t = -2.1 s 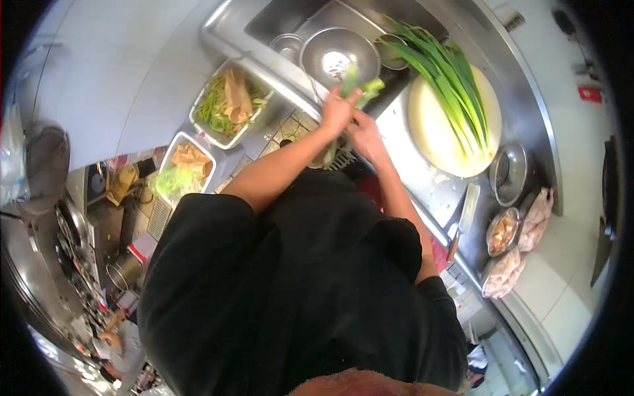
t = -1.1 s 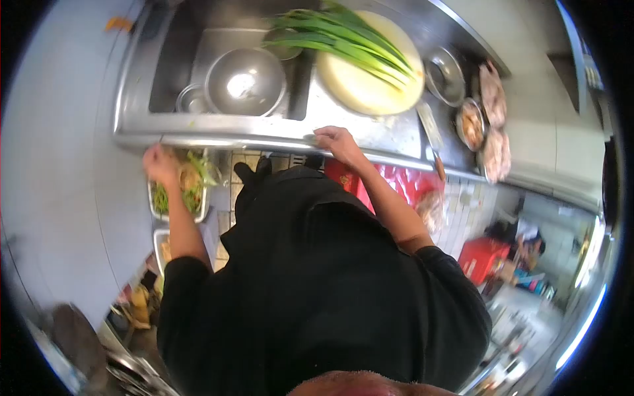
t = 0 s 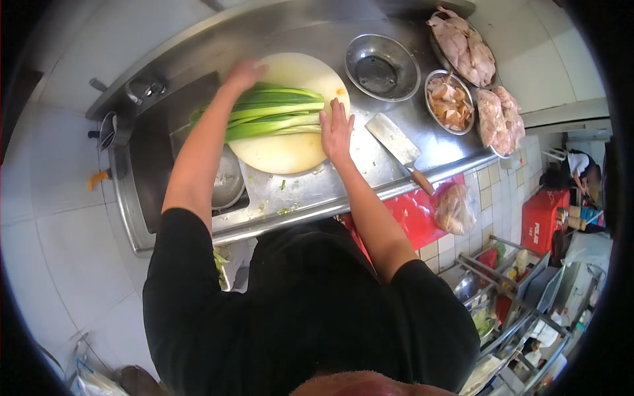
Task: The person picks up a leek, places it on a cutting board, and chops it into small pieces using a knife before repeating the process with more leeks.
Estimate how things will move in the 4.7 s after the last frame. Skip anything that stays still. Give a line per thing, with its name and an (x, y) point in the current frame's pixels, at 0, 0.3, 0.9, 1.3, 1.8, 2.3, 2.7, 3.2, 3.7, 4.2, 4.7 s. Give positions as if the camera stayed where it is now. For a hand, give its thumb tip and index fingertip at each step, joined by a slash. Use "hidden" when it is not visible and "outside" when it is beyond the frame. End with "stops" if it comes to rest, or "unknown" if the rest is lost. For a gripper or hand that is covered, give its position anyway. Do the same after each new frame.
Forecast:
bunch of green leeks: (266, 112) (266, 112) (270, 141) (260, 148) (267, 164) (266, 160) (269, 156) (265, 157) (264, 165) stops
cleaver with wooden handle: (398, 146) (398, 146) (398, 146) (398, 146) (398, 146) (398, 146) (398, 146) (398, 150) (340, 155) (341, 156) (339, 163)
round white cutting board: (288, 112) (292, 114) (293, 133) stops
left hand: (268, 68)/(257, 61) (270, 63)/(256, 63) (286, 164)/(278, 113) (282, 173)/(279, 116) (269, 186)/(262, 138) (292, 167)/(267, 132) (324, 139)/(309, 122) (323, 139)/(308, 127) (321, 144)/(308, 129) stops
right hand: (320, 113)/(335, 101) (322, 116)/(337, 103) (320, 144)/(335, 112) (310, 141)/(332, 109) (312, 172)/(302, 141) (308, 161)/(301, 142) (326, 157)/(331, 132) (402, 184)/(408, 167) (341, 192)/(346, 173) (349, 189)/(350, 188) (354, 195)/(352, 194)

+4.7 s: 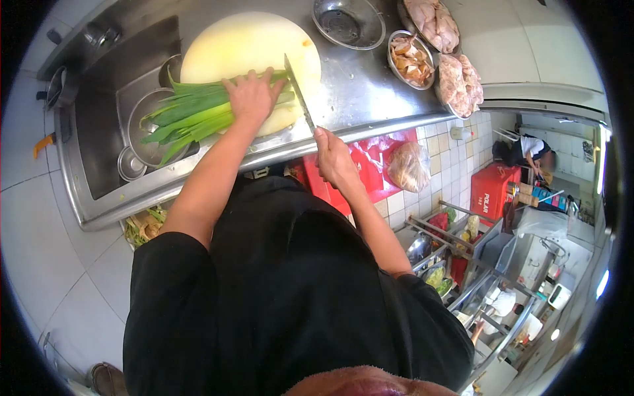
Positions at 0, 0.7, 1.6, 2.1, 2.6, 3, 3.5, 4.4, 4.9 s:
cleaver with wooden handle: (301, 99) (298, 96) (299, 84) (294, 82) (291, 79) (288, 85) (290, 93) (290, 85) (281, 95)
left hand: (284, 82)/(268, 69) (282, 80)/(268, 68) (279, 79)/(267, 69) (279, 78)/(266, 69) (278, 78)/(266, 70) (277, 79)/(266, 71) (274, 79)/(264, 72) (266, 82)/(254, 79) (266, 84)/(256, 80)
right hand: (319, 128)/(314, 131) (314, 123)/(310, 129) (316, 109)/(313, 119) (311, 105)/(309, 117) (309, 102)/(306, 111) (303, 112)/(303, 116) (305, 121)/(304, 126) (310, 103)/(310, 125) (298, 122)/(298, 127)

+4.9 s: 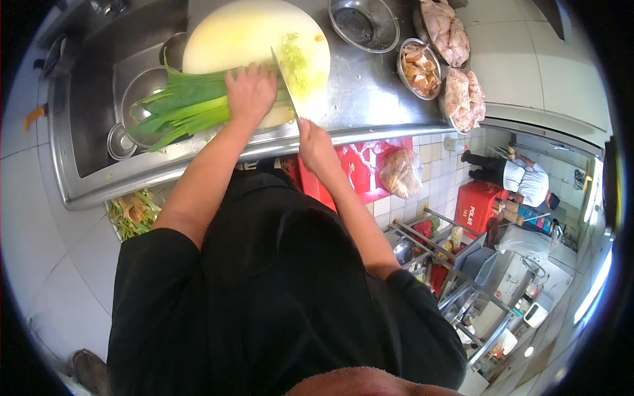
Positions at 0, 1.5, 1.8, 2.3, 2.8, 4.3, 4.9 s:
left hand: (273, 74)/(263, 69) (272, 73)/(261, 70) (271, 73)/(260, 69) (269, 72)/(259, 69) (266, 70)/(255, 61) (264, 74)/(253, 65) (262, 75)/(251, 65)
right hand: (303, 119)/(301, 123) (302, 121)/(300, 128) (309, 108)/(305, 128) (316, 105)/(313, 123) (308, 126)/(301, 139) (303, 128)/(301, 137) (302, 126)/(299, 138)

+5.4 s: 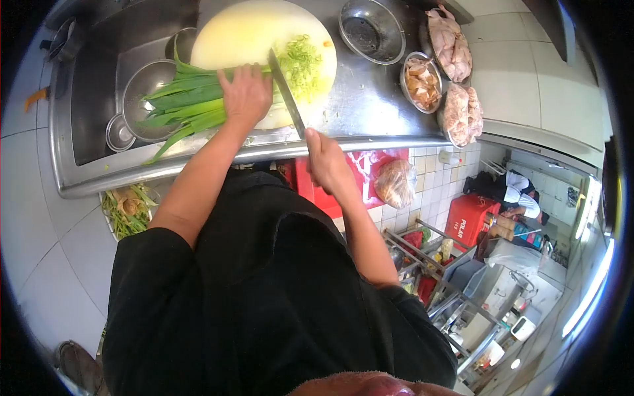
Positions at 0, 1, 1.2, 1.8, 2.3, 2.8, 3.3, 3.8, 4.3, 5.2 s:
cleaver with wooden handle: (288, 97) (292, 94) (294, 76) (286, 97) (290, 95) (298, 93) (285, 73) (281, 71) (280, 76) (281, 84)
right hand: (309, 129)/(304, 144) (314, 117)/(311, 137) (315, 97)/(310, 121) (303, 128)/(297, 144) (311, 121)/(307, 136) (319, 124)/(311, 133) (304, 96)/(297, 112) (297, 94)/(293, 110) (296, 103)/(294, 117) (298, 113)/(296, 124)

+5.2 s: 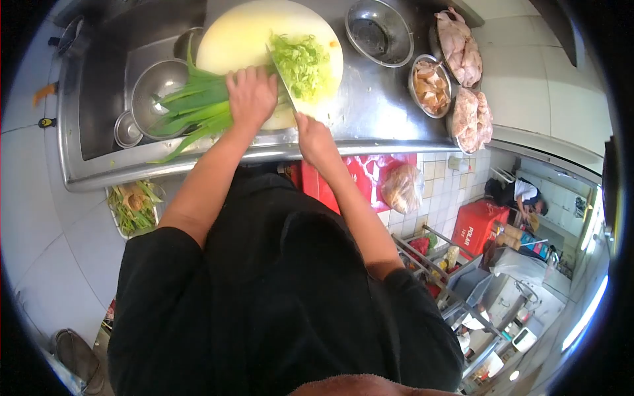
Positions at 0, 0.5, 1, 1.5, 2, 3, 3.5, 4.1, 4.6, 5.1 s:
cleaver with wooden handle: (284, 85) (295, 95) (294, 103) (295, 92) (291, 90) (286, 91) (284, 93) (285, 99) (289, 107) (284, 100)
left hand: (274, 78)/(262, 70) (272, 77)/(261, 66) (271, 76)/(260, 70) (268, 76)/(259, 66) (267, 81)/(253, 68) (268, 78)/(255, 68) (266, 77)/(252, 67) stops
right hand: (301, 115)/(300, 126) (316, 127)/(309, 139) (312, 124)/(309, 143) (318, 120)/(310, 141) (311, 125)/(304, 137) (302, 117)/(299, 130) (301, 122)/(299, 135) (305, 128)/(304, 142) (310, 126)/(308, 145) (304, 130)/(300, 140)

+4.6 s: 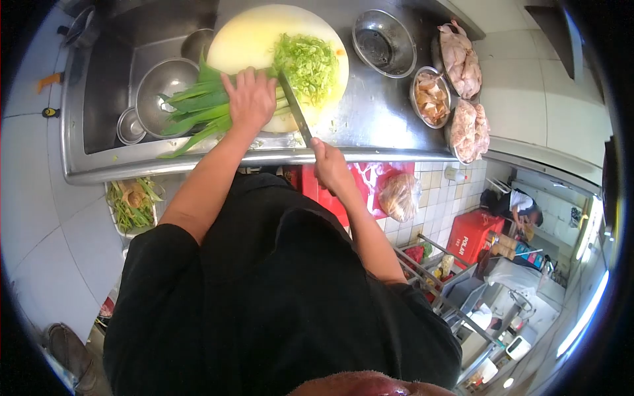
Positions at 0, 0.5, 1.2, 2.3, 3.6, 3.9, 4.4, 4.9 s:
cleaver with wooden handle: (296, 112) (292, 105) (292, 106) (289, 102) (281, 92) (290, 101) (281, 95) (285, 104)
right hand: (317, 132)/(313, 150) (311, 135)/(306, 144) (309, 135)/(305, 145) (306, 133)/(302, 145) (296, 117)/(292, 134) (309, 132)/(304, 145) (296, 122)/(295, 137) (304, 136)/(300, 148)

